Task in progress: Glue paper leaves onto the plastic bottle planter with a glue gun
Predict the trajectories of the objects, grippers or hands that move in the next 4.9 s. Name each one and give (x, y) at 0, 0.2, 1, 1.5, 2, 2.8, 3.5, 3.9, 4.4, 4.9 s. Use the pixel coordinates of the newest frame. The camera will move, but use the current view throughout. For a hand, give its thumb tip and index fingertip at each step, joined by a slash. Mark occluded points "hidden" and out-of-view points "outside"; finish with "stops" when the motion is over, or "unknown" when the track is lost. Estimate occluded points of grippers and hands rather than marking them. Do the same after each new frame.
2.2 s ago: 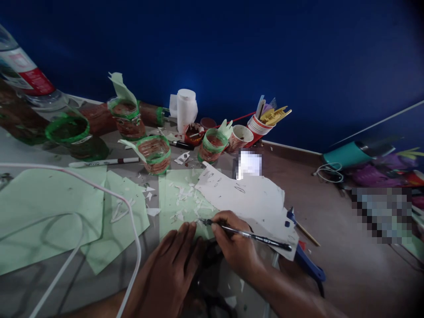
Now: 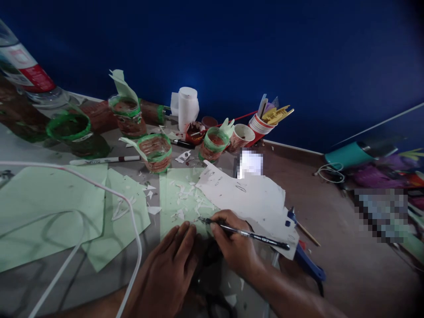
left hand: (194, 265)/(200, 242) (197, 266)/(201, 242) (201, 276)/(202, 242) (199, 273)/(203, 242) (196, 272)/(204, 242) (188, 273)/(203, 242) (190, 269)/(204, 243) (192, 267)/(203, 243) (190, 268)/(203, 242) (194, 268)/(202, 243)

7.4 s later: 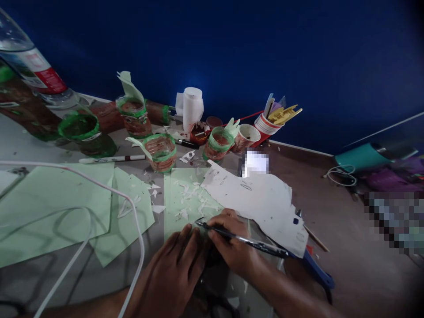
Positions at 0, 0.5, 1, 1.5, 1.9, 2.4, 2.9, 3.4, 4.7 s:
left hand: (195, 268)/(208, 244) (198, 269)/(206, 245) (198, 270)/(208, 243) (199, 273)/(207, 245) (200, 275)/(207, 243) (201, 275)/(206, 249) (203, 278)/(209, 251) (203, 280)/(212, 249) (201, 284)/(209, 251)
right hand: (212, 229)/(207, 229) (210, 230)/(205, 230) (209, 230)/(202, 231) (210, 230)/(203, 230) (209, 229)/(202, 231) (212, 229)/(206, 228) (213, 228)/(206, 229) (212, 228)/(206, 228) (224, 222)/(215, 206)

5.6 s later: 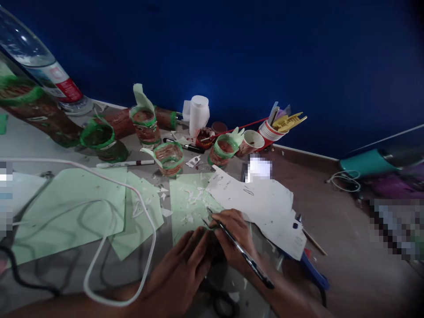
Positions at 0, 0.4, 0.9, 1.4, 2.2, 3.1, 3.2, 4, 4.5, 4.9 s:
left hand: (204, 278)/(215, 249) (208, 284)/(214, 249) (205, 283)/(215, 249) (207, 286)/(216, 248) (209, 287)/(215, 249) (207, 288)/(214, 250) (207, 288)/(214, 250) (206, 280)/(215, 249) stops
right hand: (219, 227)/(210, 218) (223, 224)/(217, 213) (220, 225)/(214, 212) (221, 224)/(216, 211) (222, 225)/(216, 210) (221, 227)/(214, 215) (219, 229)/(212, 218) (220, 233)/(212, 222) (220, 231)/(208, 230) (216, 230)/(206, 228)

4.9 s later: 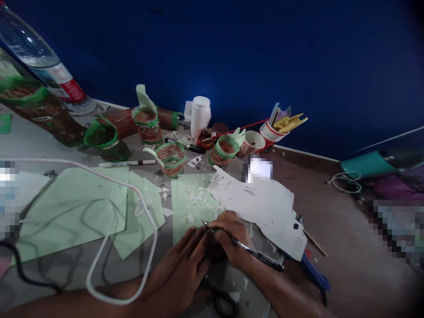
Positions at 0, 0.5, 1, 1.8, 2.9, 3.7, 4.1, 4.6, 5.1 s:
black pen: (242, 246) (241, 247) (243, 246) (242, 246) (247, 244) (258, 239) (256, 240) (257, 241) (257, 243)
left hand: (204, 279)/(216, 247) (205, 279)/(216, 247) (207, 284)/(218, 247) (207, 284)/(218, 247) (206, 279)/(216, 247) (204, 285)/(216, 244) (208, 284)/(213, 247) (204, 275)/(214, 249) (208, 279)/(206, 243)
right hand: (217, 229)/(206, 228) (215, 230)/(206, 229) (216, 229)/(207, 229) (216, 230)/(207, 228) (220, 226)/(210, 231) (229, 223)/(218, 232) (226, 223)/(217, 234) (229, 221)/(220, 225) (229, 225)/(218, 228)

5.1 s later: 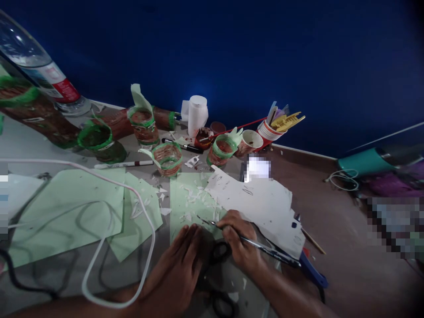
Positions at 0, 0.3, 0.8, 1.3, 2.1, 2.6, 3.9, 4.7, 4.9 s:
black pen: (255, 244) (253, 244) (242, 249) (239, 246) (238, 244) (239, 243) (241, 242) stops
left hand: (206, 280)/(205, 244) (206, 279)/(206, 244) (204, 277)/(214, 246) (202, 273)/(213, 245) (202, 273)/(213, 245) (206, 281)/(211, 250) (210, 288)/(211, 250) (213, 287)/(213, 248) (208, 284)/(211, 250)
right hand: (227, 226)/(216, 229) (224, 228)/(213, 232) (218, 239)/(205, 235) (216, 238)/(201, 232) (213, 234)/(202, 233) (213, 230)/(203, 233) stops

